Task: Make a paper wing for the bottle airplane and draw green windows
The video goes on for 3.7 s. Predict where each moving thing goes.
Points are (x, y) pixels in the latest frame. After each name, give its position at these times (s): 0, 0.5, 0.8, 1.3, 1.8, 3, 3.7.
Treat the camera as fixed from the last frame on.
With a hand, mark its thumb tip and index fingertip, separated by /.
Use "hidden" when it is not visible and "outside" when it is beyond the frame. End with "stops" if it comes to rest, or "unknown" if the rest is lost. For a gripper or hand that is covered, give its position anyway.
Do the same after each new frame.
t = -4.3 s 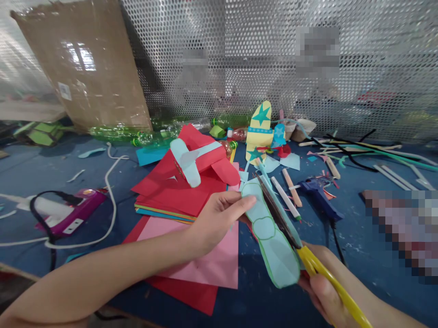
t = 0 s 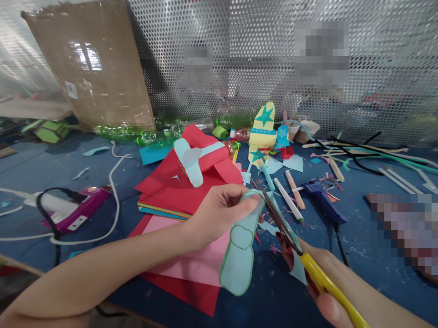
light blue paper cutout with green outline: (241, 239) (241, 237) (239, 238) (238, 238) (250, 238) (251, 230) (230, 199)
scissors with yellow and red handles: (300, 252) (300, 252) (301, 253) (302, 254) (302, 250) (299, 248) (295, 237)
light blue paper offcut strip: (296, 264) (299, 267) (301, 268) (303, 270) (302, 265) (297, 258) (297, 238)
left hand: (265, 200)/(258, 216) (265, 205)/(260, 217) (264, 205)/(258, 218) (266, 206)/(259, 218) (267, 204)/(261, 213) (267, 200)/(256, 199) (246, 172)/(243, 178)
right hand: (325, 305)/(264, 249) (325, 303)/(262, 242) (328, 305)/(262, 247) (330, 300)/(263, 249) (327, 304)/(264, 251) (318, 300)/(271, 258) (297, 269)/(298, 268)

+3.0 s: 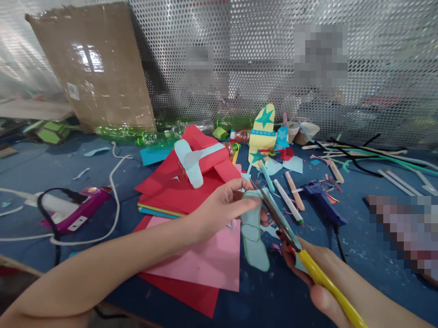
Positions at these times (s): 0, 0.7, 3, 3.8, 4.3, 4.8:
light blue paper cutout with green outline: (251, 231) (230, 200) (231, 235) (238, 259) stops
scissors with yellow and red handles: (298, 250) (295, 239) hidden (307, 266) stops
light blue paper offcut strip: (296, 259) (275, 231) stops
left hand: (267, 201)/(255, 200) (246, 173)/(243, 180) (264, 204)/(256, 218) (274, 222)/(268, 233) (274, 222)/(265, 234) (277, 224)/(266, 234)
right hand: (317, 301)/(271, 260) (296, 270)/(298, 269) unknown

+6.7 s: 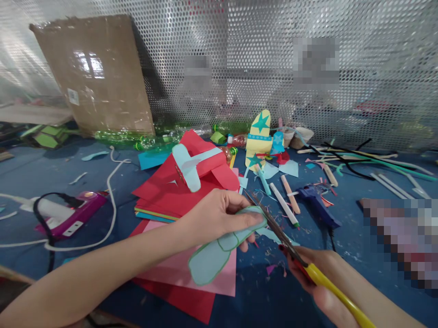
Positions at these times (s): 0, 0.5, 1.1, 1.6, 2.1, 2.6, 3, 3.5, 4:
light blue paper cutout with green outline: (227, 241) (229, 241) (229, 242) (239, 225) (241, 199) (233, 214) (224, 212) (226, 225) (228, 230)
scissors with yellow and red handles: (301, 261) (301, 260) (300, 259) (301, 253) (303, 237) (298, 244) (298, 244) (298, 254) (298, 254)
left hand: (267, 221)/(254, 231) (266, 220)/(253, 224) (265, 220)/(252, 225) (258, 224)/(255, 214) (253, 201)/(249, 189) (254, 197)/(248, 203) (252, 195)/(248, 206) (257, 209)/(253, 222) (261, 212)/(258, 225)

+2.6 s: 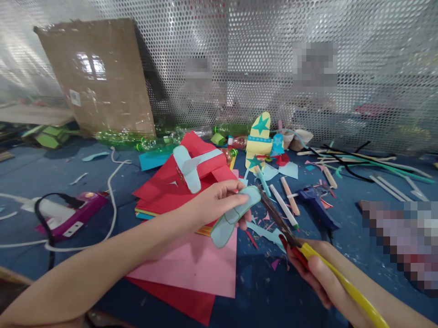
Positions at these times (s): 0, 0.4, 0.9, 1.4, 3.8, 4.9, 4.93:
light blue paper cutout with green outline: (233, 215) (225, 213) (226, 226) (228, 231) (220, 226) (258, 210) (259, 210)
scissors with yellow and red handles: (298, 245) (297, 246) (297, 255) (297, 255) hidden (269, 251) (269, 251)
left hand: (254, 198)/(248, 204) (252, 196)/(248, 207) (257, 210)/(253, 223) (261, 213)/(258, 226) (251, 217)/(246, 225) (256, 195)/(244, 199) (255, 194)/(243, 199)
right hand: (301, 250)/(310, 277) (303, 257)/(296, 274) (305, 275)/(305, 287) (310, 275)/(314, 285) unknown

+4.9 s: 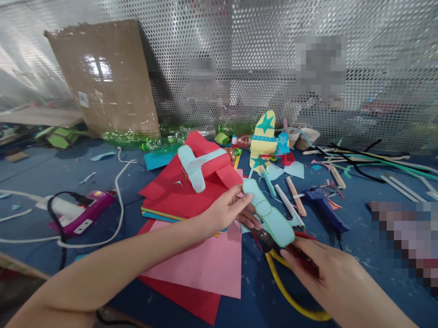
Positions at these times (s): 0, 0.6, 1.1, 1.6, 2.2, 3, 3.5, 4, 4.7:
light blue paper cutout with green outline: (265, 210) (270, 205) (279, 216) (276, 221) (280, 224) (280, 219) (271, 226) (276, 224) (291, 249)
bottle airplane with red wings: (212, 160) (212, 160) (212, 160) (209, 160) (211, 163) (247, 168) (266, 181) stops
left hand: (262, 194)/(249, 199) (261, 192)/(251, 207) (245, 175)/(245, 188) (218, 158)/(212, 153) (237, 155)/(234, 146) (256, 208)/(265, 204) (261, 215)/(278, 205) (261, 212)/(280, 205) (273, 228)/(274, 232)
right hand: (285, 247)/(280, 251) (286, 234)/(285, 228) (290, 226)/(286, 221) (288, 230)/(282, 225) (293, 228)/(285, 226) (298, 220)/(288, 217) (290, 225)/(282, 226) (288, 220)/(282, 221) (289, 260)/(294, 264)

